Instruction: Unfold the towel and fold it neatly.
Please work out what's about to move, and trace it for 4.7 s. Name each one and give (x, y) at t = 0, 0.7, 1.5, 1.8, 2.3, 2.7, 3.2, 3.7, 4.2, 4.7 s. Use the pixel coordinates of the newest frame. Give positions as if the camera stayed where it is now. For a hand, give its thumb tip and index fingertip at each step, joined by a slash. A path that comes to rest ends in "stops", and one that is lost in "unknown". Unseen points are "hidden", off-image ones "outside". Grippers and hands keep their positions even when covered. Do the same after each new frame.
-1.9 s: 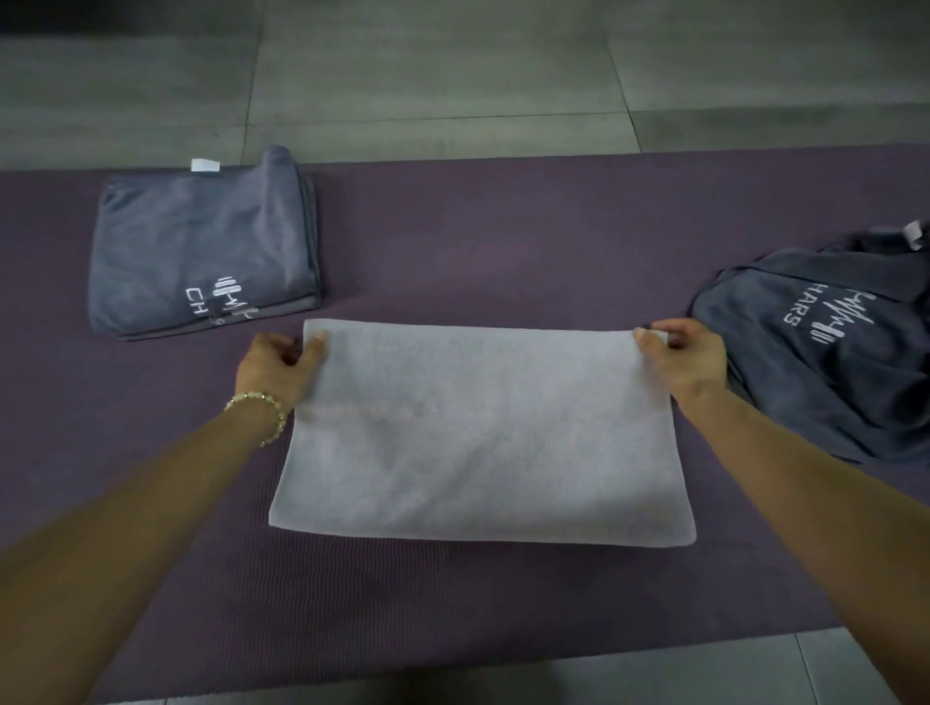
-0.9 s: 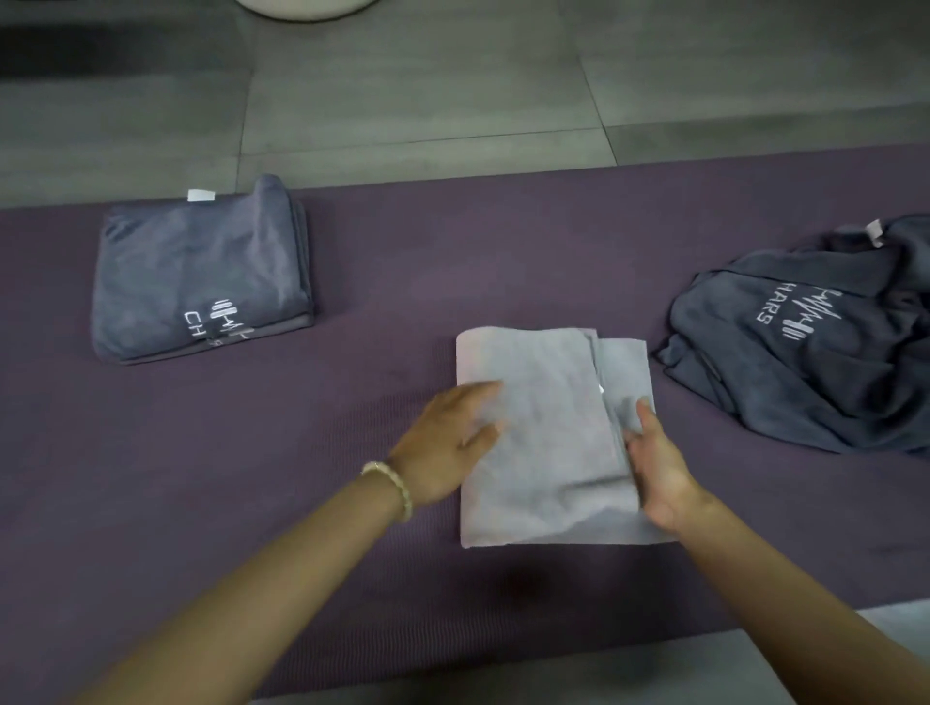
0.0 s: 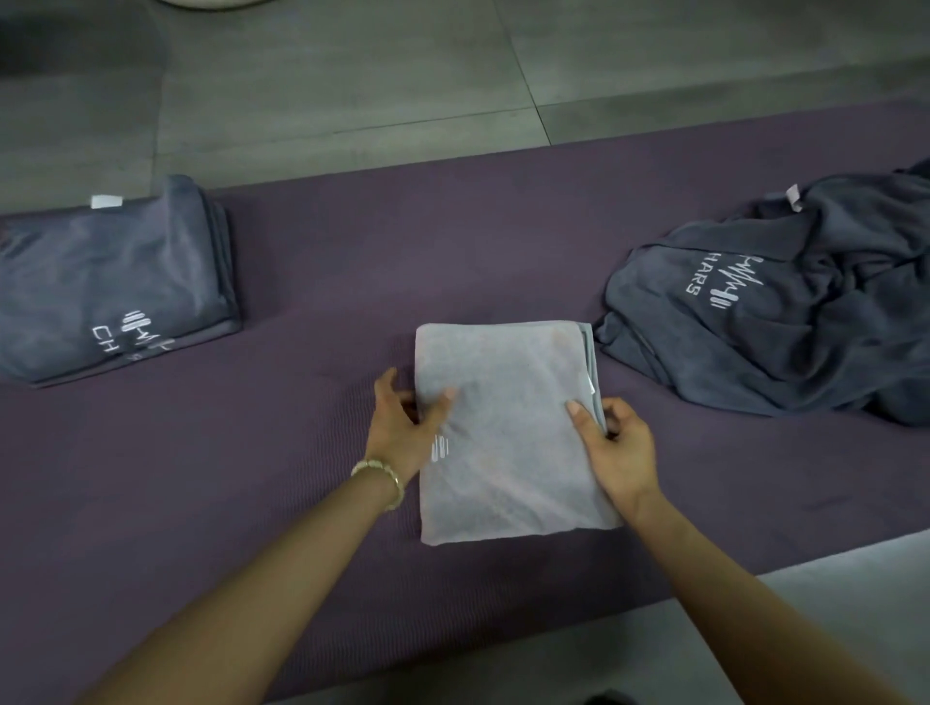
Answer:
light grey towel: (511, 432) (420, 307) (93, 190) (108, 279) stops
dark grey towel with white logo: (748, 313) (748, 313) (748, 313) (748, 313) (748, 313) (795, 304) (773, 304) (737, 273) outside hidden
left hand: (461, 390)/(395, 367) (399, 261)/(388, 245) outside (8, 405)/outside (342, 353)/(319, 304) (533, 370)/(512, 327) (566, 289)/(615, 318) outside/(575, 120) unknown
right hand: (571, 402)/(578, 416) (486, 350)/(411, 399) (61, 150)/(78, 97) (215, 322)/(240, 276) (459, 295)/(463, 236) (673, 347)/(704, 305) (591, 361)/(610, 370) (656, 163)/(687, 138) unknown

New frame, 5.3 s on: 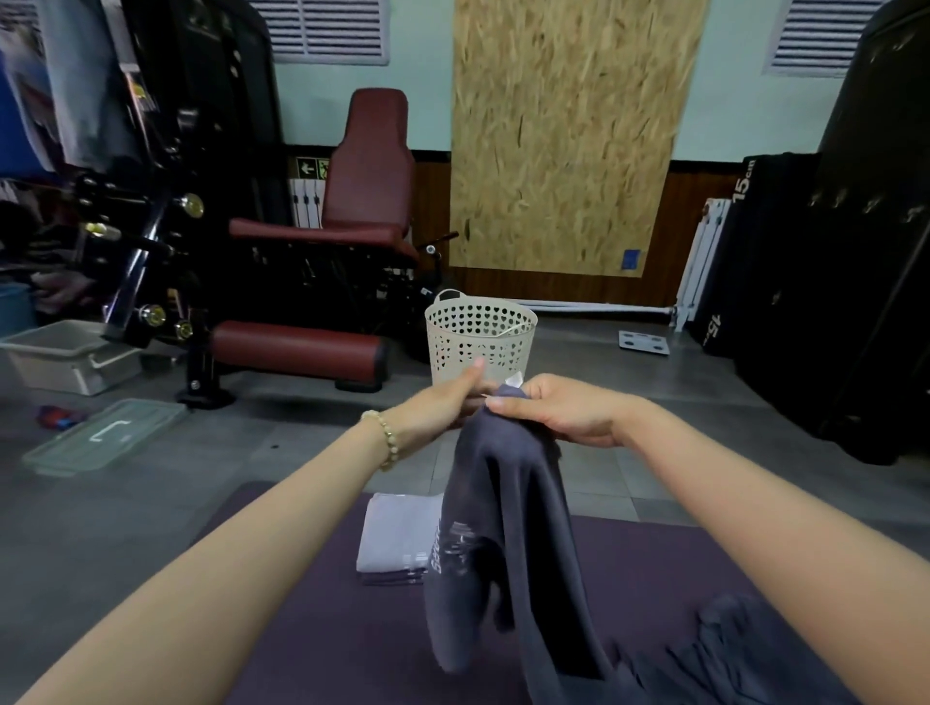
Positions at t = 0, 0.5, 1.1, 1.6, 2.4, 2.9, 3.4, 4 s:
dark grey towel with white logo: (509, 545) (479, 562) (464, 460) (430, 500) (444, 579) (479, 580) (553, 654) (610, 640)
left hand: (486, 360)/(522, 393) (404, 328)/(411, 353) (308, 358)/(316, 367) (341, 459)/(349, 474) (496, 591)/(484, 591) (571, 594)/(574, 609) (566, 591)/(553, 594) (618, 555)/(611, 563)
right hand: (486, 403)/(496, 436) (516, 509)/(523, 525) (530, 377)/(531, 380) (464, 499)/(461, 512) (524, 630)/(526, 619) (602, 609)/(579, 630) (639, 670)/(639, 688) (699, 690)/(687, 683)

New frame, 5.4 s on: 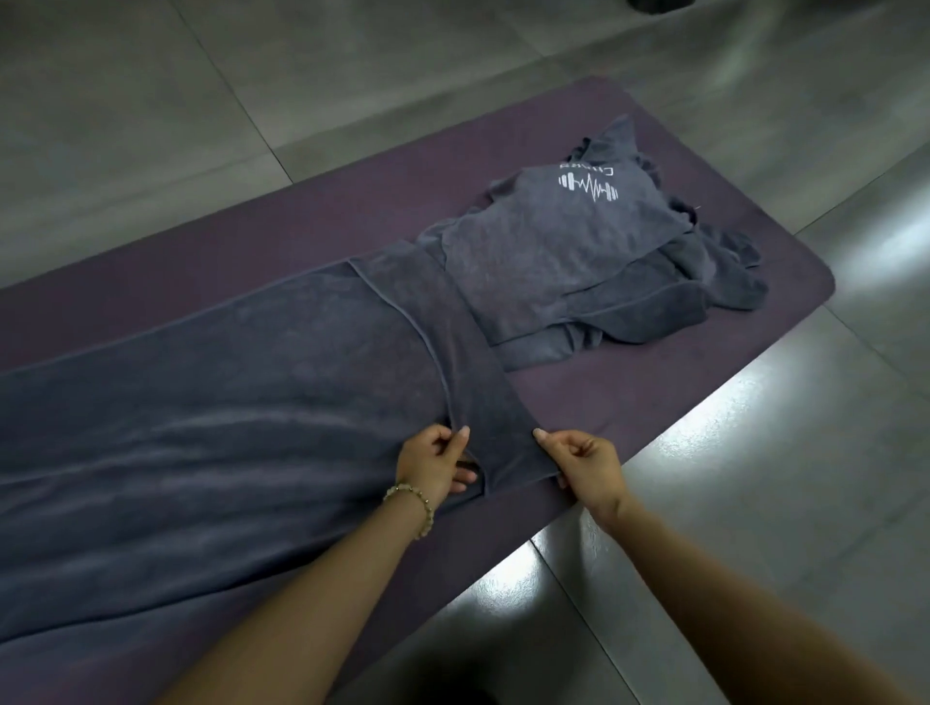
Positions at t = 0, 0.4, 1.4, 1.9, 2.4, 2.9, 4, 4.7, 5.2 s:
dark grey towel with white logo: (232, 451) (118, 473) (35, 518) outside outside outside (69, 544) (222, 468) (222, 458)
left hand: (465, 426)/(461, 442) (352, 464)/(347, 448) outside outside outside outside outside (135, 565)/(97, 585) (148, 474)/(131, 517)
right hand: (536, 434)/(541, 453) (439, 425)/(448, 371) outside outside outside outside (215, 560)/(225, 507) (321, 524)/(328, 469) (325, 515)/(328, 469)

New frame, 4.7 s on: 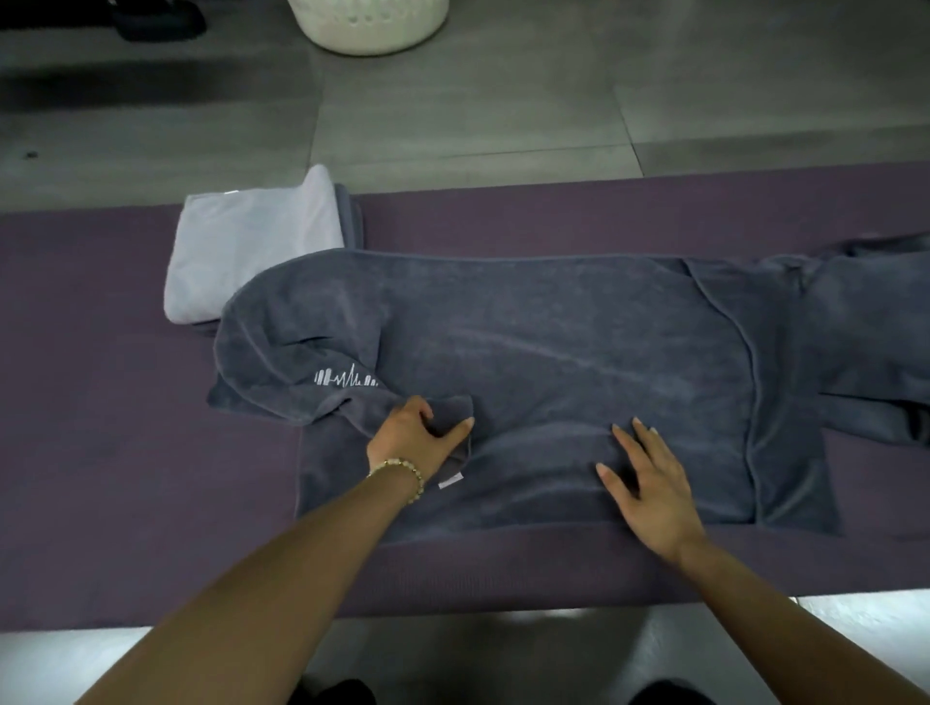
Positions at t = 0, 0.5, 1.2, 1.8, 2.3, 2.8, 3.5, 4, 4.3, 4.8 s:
dark grey towel with white logo: (545, 381) (563, 373) (632, 362) (571, 388) (518, 390) (496, 389) (488, 400) (493, 400) (490, 394) (396, 304)
left hand: (469, 419)/(433, 419) (526, 358)/(512, 382) (683, 377)/(664, 403) (545, 260)/(544, 306) (480, 301)/(527, 319) (419, 268)/(435, 302) (424, 368)/(408, 379) (421, 376)/(420, 393) (404, 353)/(403, 373) (399, 127)/(419, 130)
right hand: (600, 466)/(614, 425) (608, 461)/(614, 425) (794, 483)/(829, 513) (633, 415)/(618, 364) (496, 309)/(508, 312) (485, 366)/(519, 353) (534, 449)/(553, 437) (582, 393)/(603, 388) (598, 366)/(614, 389) (546, 199)/(507, 112)

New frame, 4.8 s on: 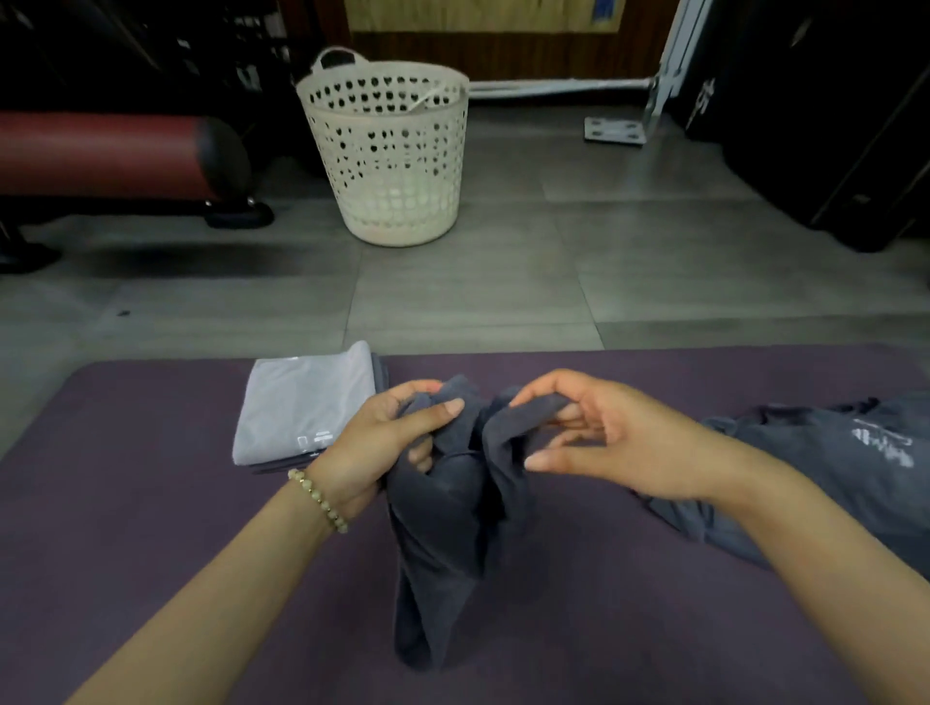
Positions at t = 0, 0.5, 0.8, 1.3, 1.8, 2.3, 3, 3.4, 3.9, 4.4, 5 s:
dark grey towel with white logo: (453, 501) outside hidden hidden hidden outside outside (544, 690) (529, 502) (507, 502) (511, 494)
left hand: (455, 401)/(462, 394) (576, 274)/(623, 273) unknown

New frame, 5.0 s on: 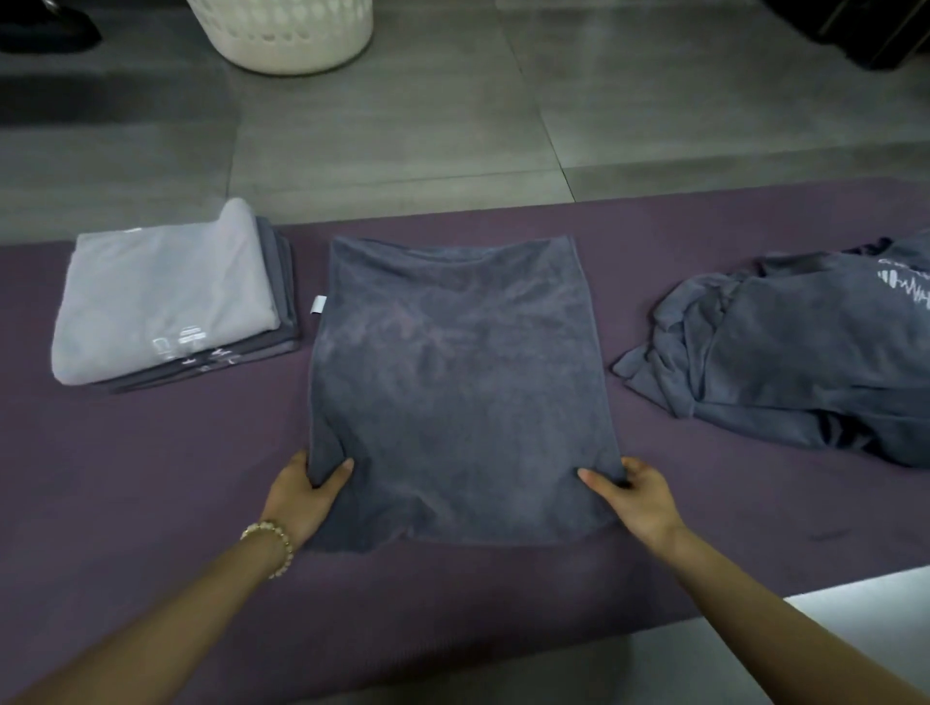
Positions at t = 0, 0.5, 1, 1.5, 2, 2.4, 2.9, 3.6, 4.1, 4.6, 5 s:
dark grey towel with white logo: (462, 390) (458, 409) (455, 408) (460, 449) (463, 431) (463, 412) (462, 407) (462, 441) (466, 445) (463, 371) (453, 337)
left hand: (354, 459)/(342, 465) (314, 497)/(305, 524) (334, 450)/(328, 476) (314, 427)/(289, 425) (345, 295)/(323, 272) (353, 290)/(344, 287) (341, 278)/(334, 282) (345, 429)/(301, 390) (331, 535)/(324, 547) (285, 373)/(298, 379) (317, 369)/(302, 402)
right hand: (580, 475)/(591, 473) (606, 500)/(628, 492) (571, 445)/(589, 467) (606, 453)/(631, 454) (564, 292)/(581, 287) (560, 277)/(573, 274) (585, 274)/(594, 280) (522, 410)/(542, 368) (583, 527)/(611, 508) (617, 359)/(612, 368) (583, 353)/(594, 363)

